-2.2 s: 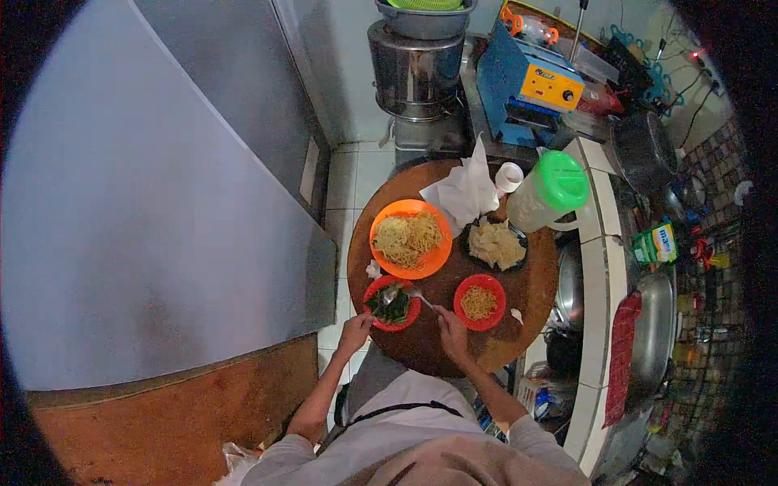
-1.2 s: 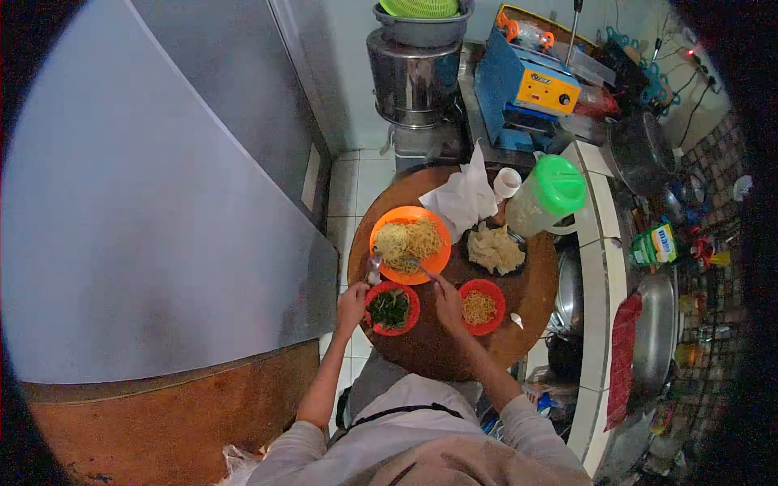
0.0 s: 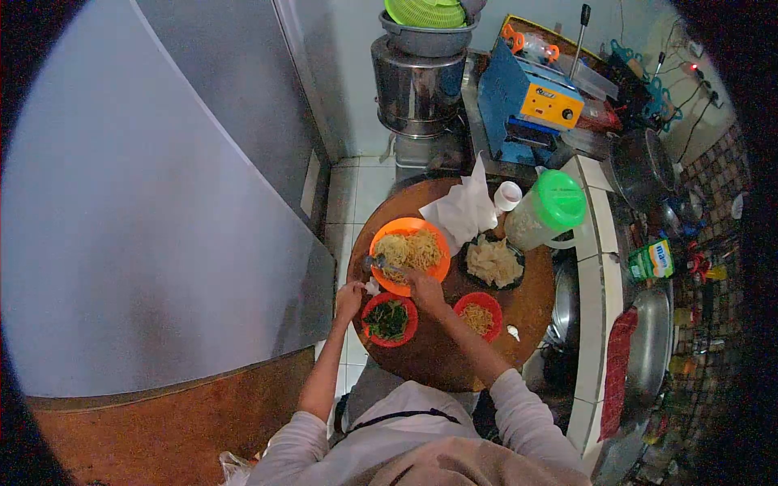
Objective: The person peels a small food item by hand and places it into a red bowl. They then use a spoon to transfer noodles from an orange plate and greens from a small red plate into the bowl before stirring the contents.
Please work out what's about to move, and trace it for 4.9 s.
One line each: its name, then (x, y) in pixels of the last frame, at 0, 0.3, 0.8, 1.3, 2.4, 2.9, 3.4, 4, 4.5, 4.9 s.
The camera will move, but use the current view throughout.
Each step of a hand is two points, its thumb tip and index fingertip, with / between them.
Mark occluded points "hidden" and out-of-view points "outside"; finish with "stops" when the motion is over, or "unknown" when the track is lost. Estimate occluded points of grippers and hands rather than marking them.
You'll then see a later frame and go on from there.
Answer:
metal spoon: (366, 267) (365, 273) (365, 273) (365, 274) (364, 275) (367, 278) (363, 278) (370, 278) (369, 293) (372, 320)
metal spoon: (389, 265) (386, 269) (386, 268) (387, 270) (387, 272) (392, 275) (401, 277) (398, 277) (398, 289) (398, 314)
left hand: (360, 283)/(361, 283) (359, 288)/(363, 291) (358, 287)/(363, 290) (356, 290)/(360, 292) (358, 289)/(361, 290) (356, 293)/(364, 297) (354, 295)/(359, 297) (362, 293)/(366, 295) (362, 309)/(366, 309) (368, 333)/(370, 330)
right hand: (410, 280)/(403, 268) (408, 285)/(404, 276) (412, 287)/(407, 276) (412, 286)/(407, 275) (410, 285)/(406, 276) (417, 292)/(414, 283) (425, 294)/(423, 286) (422, 296)/(418, 284) (425, 307)/(420, 297) (424, 331)/(420, 321)

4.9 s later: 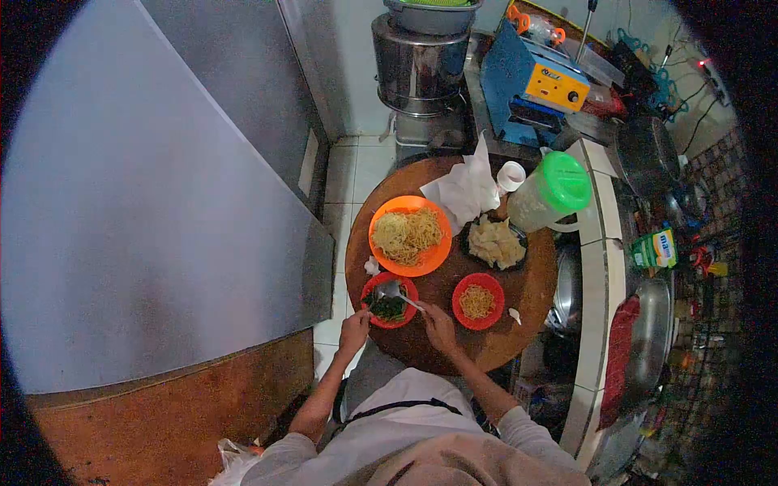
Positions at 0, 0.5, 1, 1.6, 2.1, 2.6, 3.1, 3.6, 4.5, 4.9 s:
metal spoon: (372, 300) (372, 297) (379, 305) (369, 308) (370, 306) (386, 293) (456, 302) (460, 312) (469, 315) (468, 315)
metal spoon: (399, 294) (407, 297) (409, 303) (407, 304) (409, 302) (434, 289) (502, 305) (506, 310) stops
left hand: (368, 314)/(370, 311) (363, 312)/(364, 309) (368, 320)/(367, 316) (359, 320)/(360, 321) (360, 317)/(361, 319) (372, 312)/(373, 312) (441, 316)/(437, 316) (447, 327)/(443, 326) (459, 328)/(455, 328) (457, 331)/(453, 331)
right hand: (425, 312)/(421, 302) (431, 307)/(425, 301) (433, 312)/(424, 309) (428, 311)/(421, 307) (429, 311)/(425, 307) (451, 315)/(441, 312) (515, 320)/(517, 315) (512, 322)/(511, 316) (521, 328)/(521, 320) (518, 323)/(518, 314)

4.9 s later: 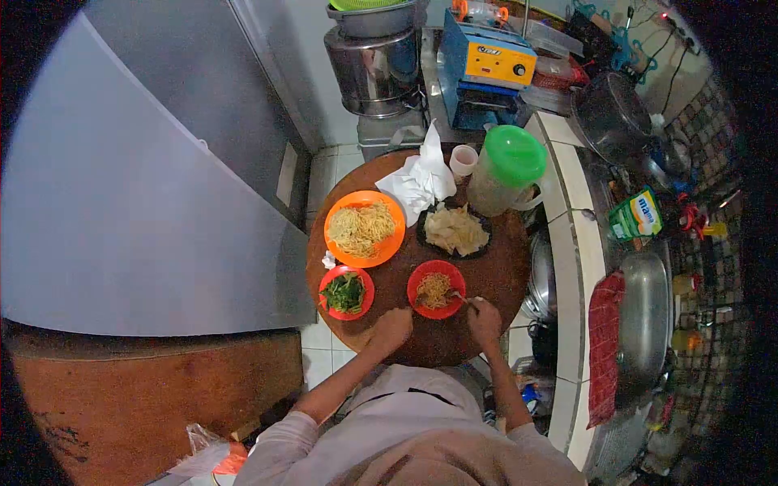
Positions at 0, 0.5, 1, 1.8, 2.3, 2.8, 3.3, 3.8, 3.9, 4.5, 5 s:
metal spoon: (418, 301) (421, 294) (419, 288) (415, 283) (416, 287) (400, 283) (358, 269) (352, 272) (352, 271) (348, 270) (345, 269)
metal spoon: (458, 295) (451, 299) (459, 286) (479, 267) (452, 287) (442, 291) (373, 276) (381, 262) (384, 261) (378, 261) (368, 267)
left hand: (406, 318)/(403, 319) (409, 309)/(405, 310) (409, 305)/(405, 305) (398, 300)/(400, 298) (397, 304)/(399, 303) (385, 301)/(385, 301) (352, 289)/(353, 281) (347, 290)/(344, 288) (347, 292)/(345, 289) (343, 288)/(340, 285) (338, 287)/(337, 286)
right hand: (474, 308)/(475, 298) (472, 306)/(472, 303) (477, 295)/(476, 294) (485, 298)/(482, 288) (469, 303)/(471, 301) (461, 305)/(462, 301) (395, 288)/(394, 282) (397, 273)/(394, 272) (399, 270)/(394, 270) (394, 275)/(393, 268) (389, 280)/(386, 273)

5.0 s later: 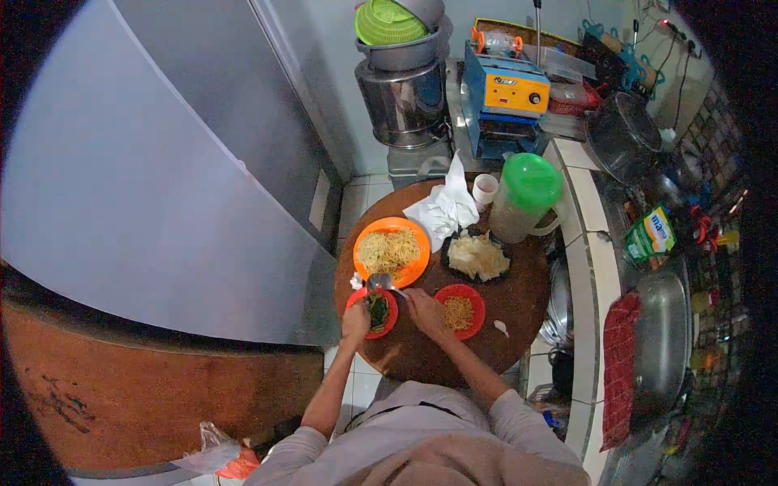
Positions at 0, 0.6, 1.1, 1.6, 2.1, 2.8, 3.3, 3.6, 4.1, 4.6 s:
metal spoon: (371, 288) (372, 289) (384, 291) (385, 291) (383, 290) (431, 311) (436, 315) (436, 314) (437, 314) (428, 308)
metal spoon: (391, 286) (402, 283) (401, 283) (403, 284) (404, 283) (477, 305) (473, 318) stops
left hand: (363, 304)/(362, 304) (366, 307)/(365, 306) (380, 304)/(376, 308) (379, 305)/(378, 304) (375, 306)/(375, 306) (416, 322)/(414, 323) (422, 329)/(420, 330) (423, 327)/(422, 326) (423, 325)/(422, 323) (412, 322)/(413, 320)
right hand: (411, 298)/(408, 292) (414, 292)/(412, 293) (413, 291)/(408, 293) (414, 291)/(409, 293) (415, 292)/(409, 293) (488, 315)/(488, 310) (481, 329)/(481, 324) stops

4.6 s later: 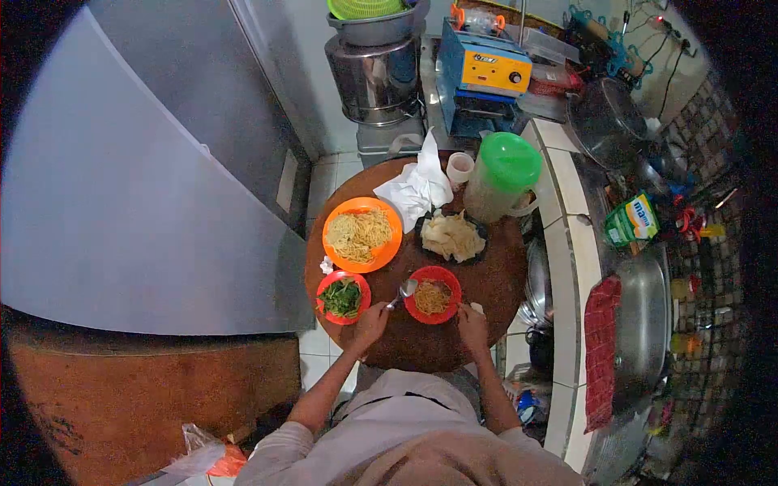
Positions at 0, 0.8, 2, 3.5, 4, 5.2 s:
metal spoon: (402, 293) (371, 280) (359, 271) (354, 273) (354, 273) (359, 268)
metal spoon: (451, 299) (400, 249) (381, 233) (385, 240) stops
left hand: (386, 308)/(388, 305) (362, 297)/(361, 297) (352, 290)/(351, 293) (347, 293)/(347, 294) (346, 291)/(348, 290) (352, 287)/(349, 290)
right hand: (460, 309)/(461, 303) (421, 261)/(420, 256) (394, 248)/(388, 235) (398, 248)/(399, 249) (398, 253)/(402, 252) (398, 236)/(399, 236)

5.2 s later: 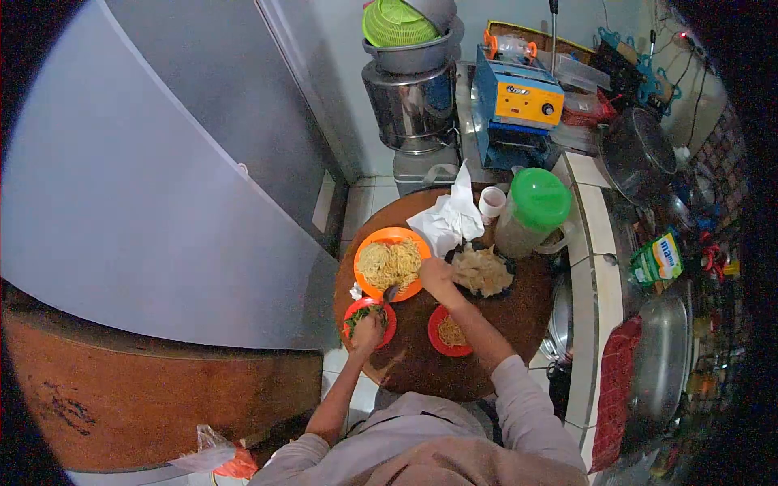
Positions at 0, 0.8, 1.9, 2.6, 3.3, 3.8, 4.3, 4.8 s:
metal spoon: (387, 298) (383, 294) (407, 291) (432, 329) (438, 327) (439, 326) (441, 325) (449, 324)
metal spoon: (413, 275) (418, 285) (445, 287) (476, 330) (476, 333) (475, 330) (475, 335) (468, 331)
spoonful of noodles: hidden (404, 277) (429, 274) (454, 327) hidden hidden hidden hidden
left hand: (378, 316)/(375, 318) (375, 312)/(374, 311) (393, 317)/(395, 313) (418, 345)/(417, 344) (428, 338)/(427, 336) (427, 335)/(426, 334) (424, 339)/(423, 337) (434, 335)/(434, 333)
right hand: (426, 269)/(427, 270) (432, 289)/(426, 289) (467, 294)/(462, 290) (487, 341)/(485, 333) (487, 345)/(486, 337) (484, 339)/(484, 333) (483, 343)/(482, 337) (481, 346)/(480, 339)

